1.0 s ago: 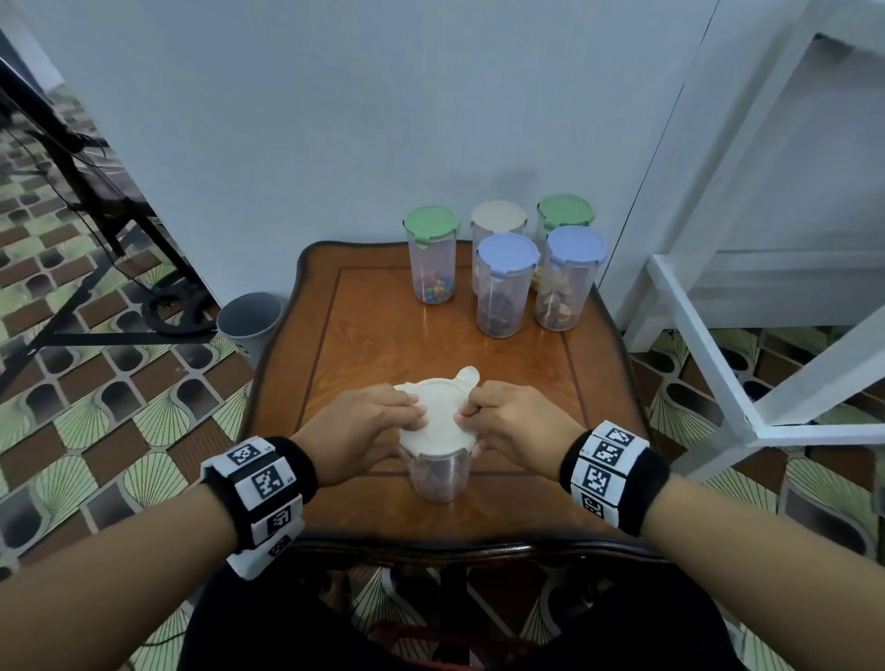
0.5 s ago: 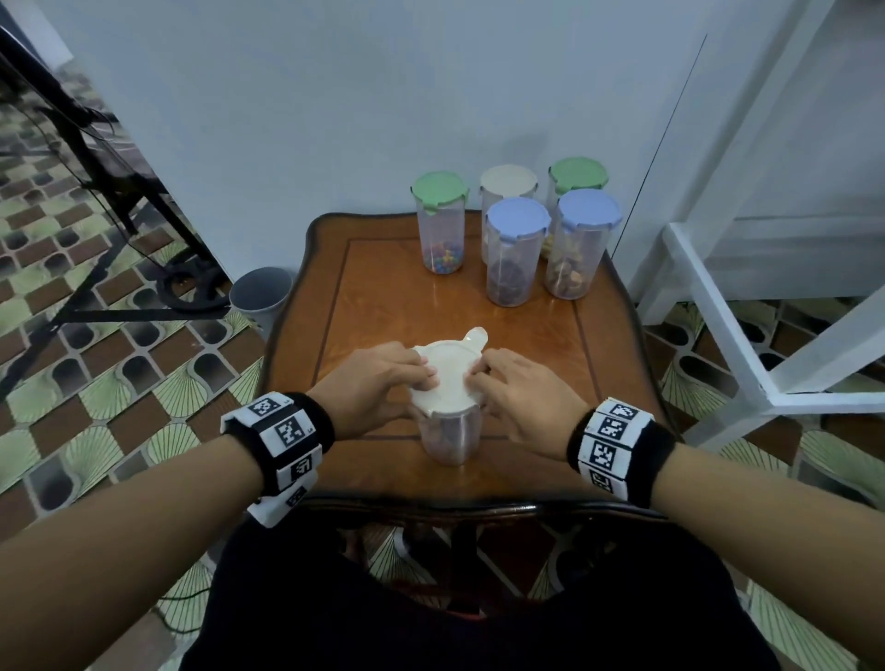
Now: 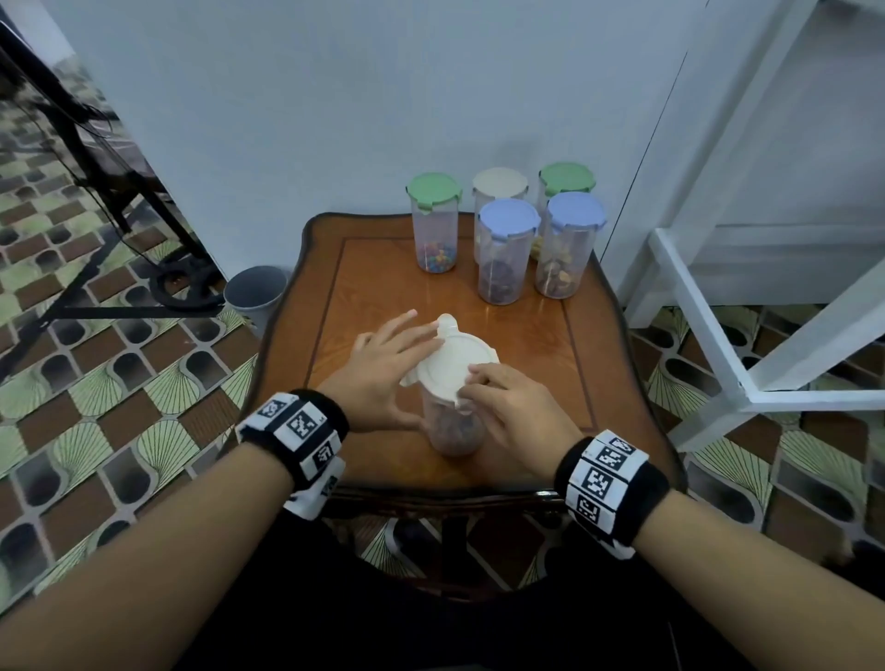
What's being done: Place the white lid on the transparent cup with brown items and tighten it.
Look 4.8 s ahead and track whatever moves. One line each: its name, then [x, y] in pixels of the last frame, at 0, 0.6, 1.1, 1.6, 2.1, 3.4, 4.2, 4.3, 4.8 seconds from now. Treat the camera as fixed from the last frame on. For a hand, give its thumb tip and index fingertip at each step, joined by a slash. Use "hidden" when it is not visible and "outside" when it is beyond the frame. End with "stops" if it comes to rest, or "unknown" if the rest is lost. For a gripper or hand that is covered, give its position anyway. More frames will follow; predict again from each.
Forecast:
left hand: [435, 425]/[442, 343] [425, 392]/[442, 387] [431, 395]/[439, 367] [431, 389]/[435, 375] [433, 385]/[428, 380] [439, 393]/[450, 370] [473, 407]/[463, 382] [459, 407]/[460, 378] [455, 400]/[442, 403]
right hand: [474, 410]/[464, 403] [482, 403]/[460, 356] [484, 396]/[453, 354] [496, 413]/[465, 367] [495, 402]/[465, 362] [489, 395]/[464, 354] [485, 408]/[475, 365] [480, 411]/[476, 366] [475, 411]/[475, 379]

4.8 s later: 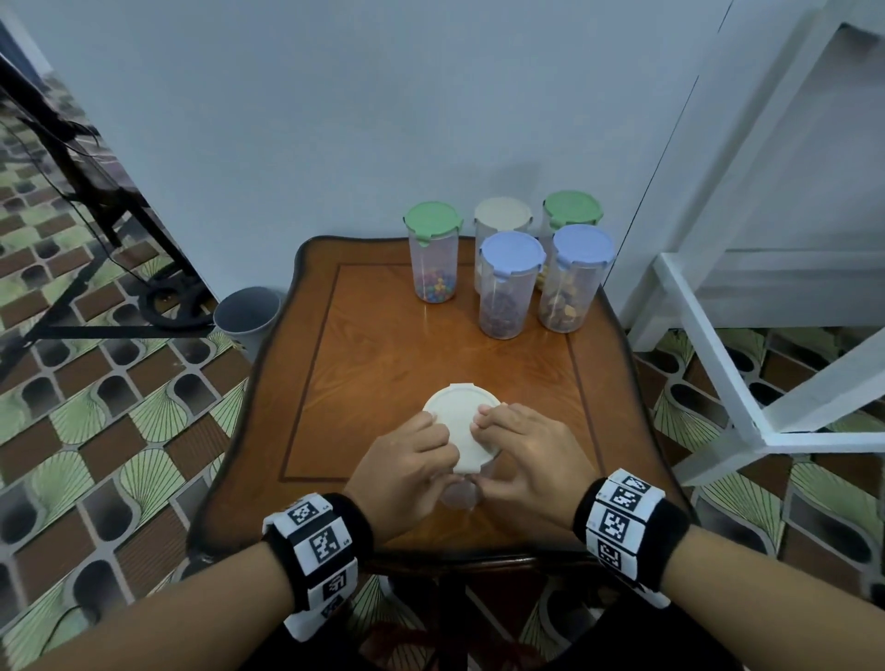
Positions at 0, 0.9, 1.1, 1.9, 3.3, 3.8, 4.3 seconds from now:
white lid: [462, 426] [464, 426] [468, 423] [465, 414] [424, 270] [438, 254] [442, 257]
transparent cup with brown items: [460, 486] [459, 487] [457, 481] [465, 482] [428, 312] [440, 297] [444, 301]
left hand: [455, 468]/[440, 472] [452, 456]/[451, 439] [444, 423]/[465, 397] [455, 455]/[471, 438] [419, 281]/[401, 259] [434, 263]/[418, 241] [437, 265]/[418, 244]
right hand: [477, 480]/[477, 442] [481, 482]/[469, 445] [474, 487]/[473, 467] [492, 400]/[476, 373] [595, 504]/[598, 494] unknown

